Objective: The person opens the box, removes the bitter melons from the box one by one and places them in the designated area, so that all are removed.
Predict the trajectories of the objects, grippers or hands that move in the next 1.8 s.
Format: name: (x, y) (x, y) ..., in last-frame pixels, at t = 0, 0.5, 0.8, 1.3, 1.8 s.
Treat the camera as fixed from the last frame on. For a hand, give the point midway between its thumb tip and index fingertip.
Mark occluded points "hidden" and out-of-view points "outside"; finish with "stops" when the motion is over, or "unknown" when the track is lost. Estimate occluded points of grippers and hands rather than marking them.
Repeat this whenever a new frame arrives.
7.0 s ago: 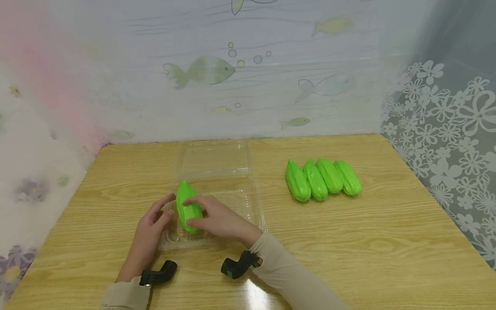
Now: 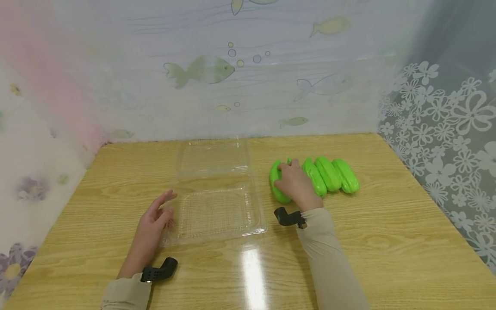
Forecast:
left hand: (171, 199) (170, 199) (171, 199) (168, 199) (160, 196)
right hand: (276, 173) (276, 171) (276, 171) (277, 171) (283, 156)

